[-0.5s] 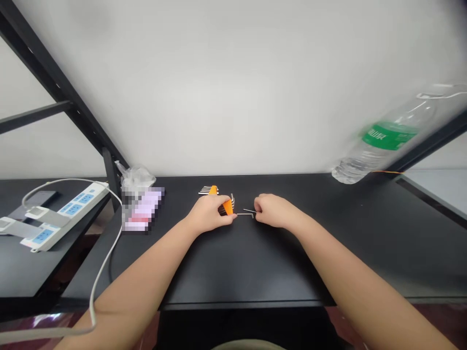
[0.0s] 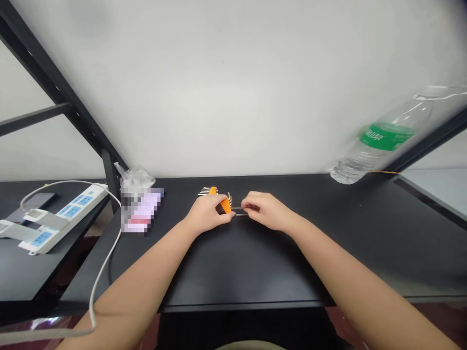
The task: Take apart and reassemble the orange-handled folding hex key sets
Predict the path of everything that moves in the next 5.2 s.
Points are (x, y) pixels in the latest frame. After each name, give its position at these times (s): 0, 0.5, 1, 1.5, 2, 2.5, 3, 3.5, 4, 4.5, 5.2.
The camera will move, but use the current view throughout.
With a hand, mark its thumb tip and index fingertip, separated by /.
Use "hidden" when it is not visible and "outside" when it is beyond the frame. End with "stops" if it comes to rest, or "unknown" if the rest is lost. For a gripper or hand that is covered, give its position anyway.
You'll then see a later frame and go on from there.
right hand: (250, 209)/(246, 213) (242, 217)/(236, 216) (245, 215)/(238, 217) (256, 212)/(255, 217) (261, 216)/(260, 218) (250, 211)/(248, 216) (249, 211)/(248, 217) (249, 209)/(244, 216) (240, 213)/(236, 217) (253, 217)/(251, 217) (251, 218)/(249, 220)

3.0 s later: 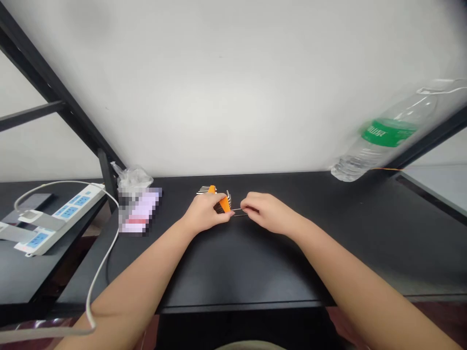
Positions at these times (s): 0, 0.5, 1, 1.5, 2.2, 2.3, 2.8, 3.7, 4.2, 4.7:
orange hex key holder: (225, 204) (225, 206) (227, 207) (225, 206) (226, 205) (227, 205) (225, 206) (233, 209) (245, 197) (249, 189)
orange hex key holder: (212, 190) (212, 190) (212, 190) (212, 190) (212, 190) (212, 190) (212, 190) (212, 190) (211, 191) (216, 201)
left hand: (231, 214)/(225, 207) (232, 216)/(226, 209) (231, 216)/(224, 213) (233, 216)/(223, 211) (232, 215)/(226, 206) (232, 215)/(227, 206) (231, 216)/(224, 209) (238, 221)/(238, 213) (213, 198)/(218, 187) (221, 207)/(218, 197)
right hand: (249, 210)/(247, 216) (248, 208)/(243, 215) (239, 213)/(235, 217) (253, 216)/(251, 217) (251, 217)/(248, 220) (250, 217)/(248, 220) (246, 209)/(241, 213) (234, 216)/(236, 213) (244, 200)/(245, 199) (240, 203)/(239, 199)

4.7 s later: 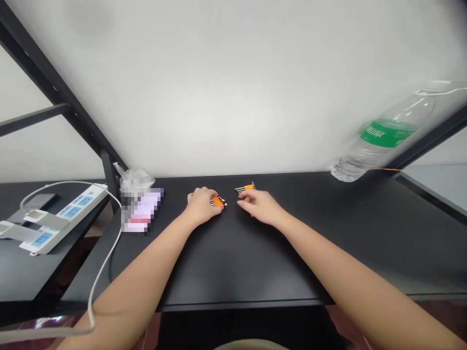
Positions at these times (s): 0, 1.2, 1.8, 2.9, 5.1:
orange hex key holder: (217, 201) (231, 204) (232, 207) (221, 203) (221, 203)
left hand: (222, 207)/(219, 197) (231, 216)/(234, 196) (232, 213)/(229, 209) (224, 209)/(220, 206) (224, 210)/(223, 202)
right hand: (241, 203)/(240, 198) (232, 208)/(230, 202) (239, 201)/(240, 203) (262, 200)/(258, 202) (290, 272)/(280, 274)

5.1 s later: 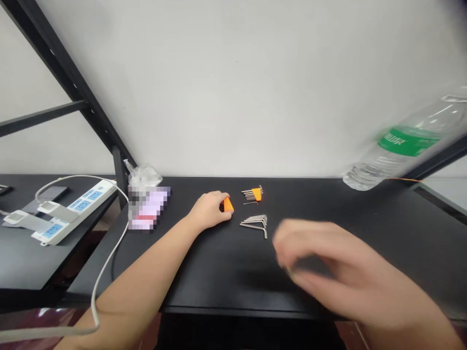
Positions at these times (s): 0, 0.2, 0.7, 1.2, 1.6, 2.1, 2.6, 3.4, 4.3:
orange hex key holder: (228, 205) (227, 206) (228, 206) (228, 205) (228, 206) (230, 206) (232, 203) (230, 199) (237, 202)
largest silver hex key: (254, 227) (254, 227) (249, 230) (250, 222) (250, 222) (250, 222) (250, 222) (248, 230) (252, 207)
left hand: (231, 212)/(230, 204) (231, 212)/(230, 203) (231, 212)/(230, 203) (231, 212)/(231, 204) (231, 212)/(232, 203) (233, 212)/(236, 200) (235, 211)/(239, 197) (233, 209)/(234, 190) (240, 213)/(242, 193)
right hand: (302, 282)/(292, 283) (266, 229)/(267, 232) (259, 226)/(262, 234) (260, 219)/(251, 209) (267, 219)/(258, 219) (268, 219)/(259, 217) (261, 225)/(257, 224) (261, 225)/(258, 229) (268, 208)/(258, 208)

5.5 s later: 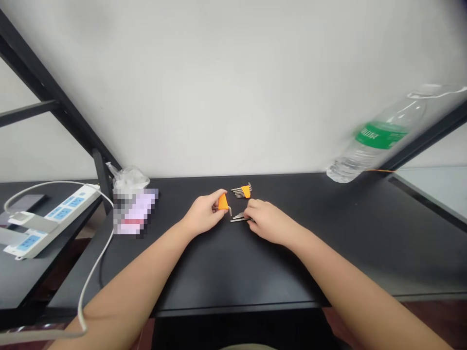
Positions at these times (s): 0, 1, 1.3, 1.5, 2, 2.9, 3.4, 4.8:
orange hex key holder: (223, 202) (225, 202) (225, 203) (225, 205) stops
largest silver hex key: (229, 210) (232, 212) (232, 212) (233, 214) (232, 212) (235, 218) stops
large silver hex key: (241, 220) (238, 204) (238, 205) (238, 206) (238, 204) (236, 211) hidden hidden
long silver hex key: (243, 215) (243, 215) (243, 215) (243, 215) (243, 215) (243, 218) (243, 220) (239, 206)
left hand: (226, 209)/(230, 195) (230, 212)/(232, 197) (229, 213)/(232, 197) (230, 215)/(232, 199) (230, 214)/(231, 198) (233, 218)/(237, 204) (230, 214)/(235, 197) (231, 216)/(236, 200)
right hand: (253, 221)/(248, 222) (252, 205)/(244, 208) (253, 206)/(243, 208) (253, 207)/(244, 210) (254, 206)/(245, 208) (245, 221)/(238, 214) (254, 219)/(253, 223) (252, 208)/(244, 212)

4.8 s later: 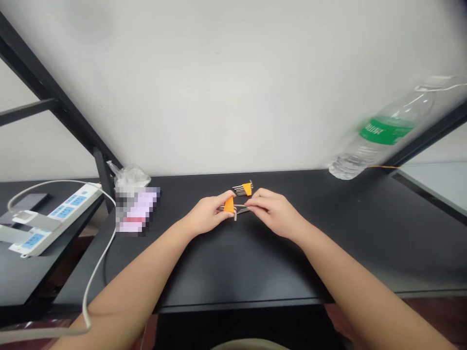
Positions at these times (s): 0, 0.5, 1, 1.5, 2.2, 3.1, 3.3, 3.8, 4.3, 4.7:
left hand: (232, 215)/(237, 199) (233, 217)/(238, 202) (237, 221)/(240, 213) (238, 221)/(242, 206) (230, 211)/(233, 197) (234, 220)/(237, 207) (237, 223)/(239, 212) (237, 222)/(241, 205) (229, 219)/(237, 204) (230, 218)/(235, 208)
right hand: (253, 207)/(245, 210) (253, 208)/(245, 212) (248, 215)/(239, 214) (241, 212)/(242, 212) (249, 210)/(248, 212) (249, 210)/(246, 214) (246, 211)/(241, 215) (240, 211)/(239, 210) stops

